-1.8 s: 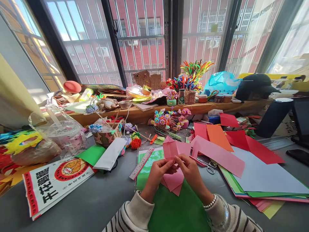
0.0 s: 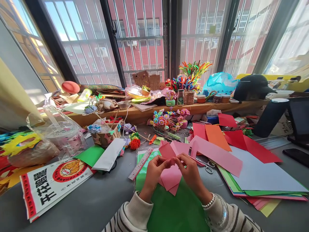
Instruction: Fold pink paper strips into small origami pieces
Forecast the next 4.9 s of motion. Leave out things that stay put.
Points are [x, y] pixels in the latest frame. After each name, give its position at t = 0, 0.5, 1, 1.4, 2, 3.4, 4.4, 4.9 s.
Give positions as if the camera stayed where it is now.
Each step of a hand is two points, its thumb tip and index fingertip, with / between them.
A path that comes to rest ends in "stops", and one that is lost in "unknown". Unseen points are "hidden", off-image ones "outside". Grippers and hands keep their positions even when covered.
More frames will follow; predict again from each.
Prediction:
small folded pink paper: [168, 153] [168, 153] [167, 153] [166, 153] [164, 154] [165, 160] [172, 164] [171, 166]
left hand: [171, 161]/[169, 163] [171, 161]/[169, 161] [170, 160]/[164, 158] [171, 160]/[160, 151] [170, 160]/[164, 155] [162, 156]/[158, 150] [168, 159]/[169, 160] [167, 159]/[169, 161]
right hand: [176, 158]/[172, 164] [175, 158]/[173, 163] [175, 158]/[173, 163] [175, 158]/[173, 163] [173, 159]/[172, 164] [175, 160]/[176, 166] [178, 159]/[174, 158] [177, 162]/[172, 161]

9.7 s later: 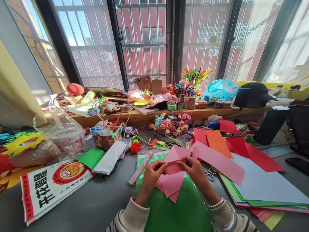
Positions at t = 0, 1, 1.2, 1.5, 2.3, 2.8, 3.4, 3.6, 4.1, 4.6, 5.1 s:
small folded pink paper: [173, 168] [167, 162] [168, 165] [171, 167] [173, 168] stops
right hand: [177, 162]/[178, 164] [172, 166]/[172, 172] [174, 166]/[174, 171] [176, 164]/[174, 165] [177, 166]/[172, 163] [179, 166]/[173, 163] [176, 166]/[171, 167] [176, 166]/[172, 169] [176, 166]/[172, 169] [175, 167]/[171, 170] [175, 166]/[175, 171]

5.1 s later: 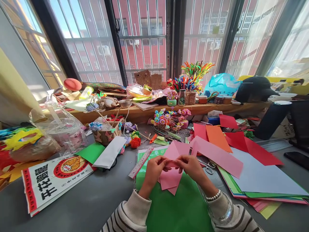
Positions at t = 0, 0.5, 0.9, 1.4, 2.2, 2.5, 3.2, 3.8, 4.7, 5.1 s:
small folded pink paper: [172, 164] [172, 162] [172, 162] [172, 157] [168, 166] [170, 166] [170, 161] [172, 163] [169, 160] [170, 160]
left hand: [170, 159]/[170, 162] [168, 158]/[168, 161] [167, 157]/[168, 160] [166, 156]/[164, 153] [166, 157]/[161, 149] [167, 157]/[164, 151] [165, 155]/[165, 158] [172, 163]/[171, 167] [162, 155]/[162, 153] [162, 155]/[162, 153]
right hand: [174, 160]/[174, 165] [176, 158]/[173, 163] [178, 156]/[177, 162] [179, 154]/[177, 159] [170, 163]/[171, 174] [172, 161]/[172, 168] [173, 161]/[173, 163] [176, 160]/[175, 152] [175, 162]/[171, 157] [177, 163]/[172, 159]

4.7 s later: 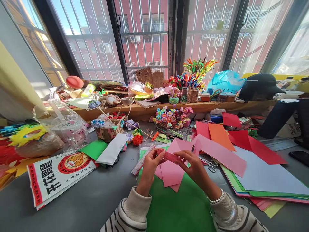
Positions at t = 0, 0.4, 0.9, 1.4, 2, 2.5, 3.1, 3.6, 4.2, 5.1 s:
left hand: [165, 152]/[164, 151] [165, 152]/[164, 150] [168, 154]/[167, 153] [169, 156]/[172, 155] [173, 159]/[174, 158] [172, 158]/[174, 157] [172, 159]/[173, 158] [173, 159]/[174, 158] [173, 161]/[174, 159] [175, 161]/[175, 160]
right hand: [178, 160]/[173, 154] [180, 160]/[174, 156] [181, 156]/[178, 156] [181, 157]/[177, 156] [178, 159]/[175, 159] [177, 161]/[175, 158] [177, 160]/[175, 159] [178, 160]/[175, 159] [178, 160]/[175, 159] [177, 160]/[175, 162]

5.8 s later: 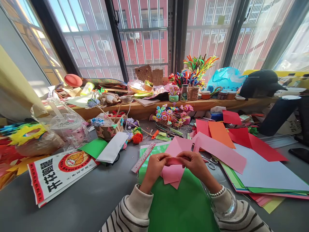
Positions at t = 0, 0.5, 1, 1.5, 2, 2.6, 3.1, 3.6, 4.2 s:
small folded pink paper: [174, 160] [175, 158] [176, 159] [171, 151] [176, 156] [177, 161] [177, 163] [170, 155] [172, 158]
left hand: [171, 157]/[175, 157] [170, 155]/[173, 156] [173, 156]/[173, 159] [169, 153]/[169, 154] [175, 156]/[176, 163] [179, 161]/[176, 167] [181, 164]/[178, 171] [174, 155]/[173, 162] [176, 160]/[173, 168]
right hand: [177, 158]/[176, 161] [180, 153]/[178, 158] [180, 152]/[181, 157] [185, 147]/[179, 147] [178, 153]/[176, 157] [179, 152]/[179, 160] [177, 154]/[180, 162] [178, 153]/[176, 158] [175, 163]/[177, 166]

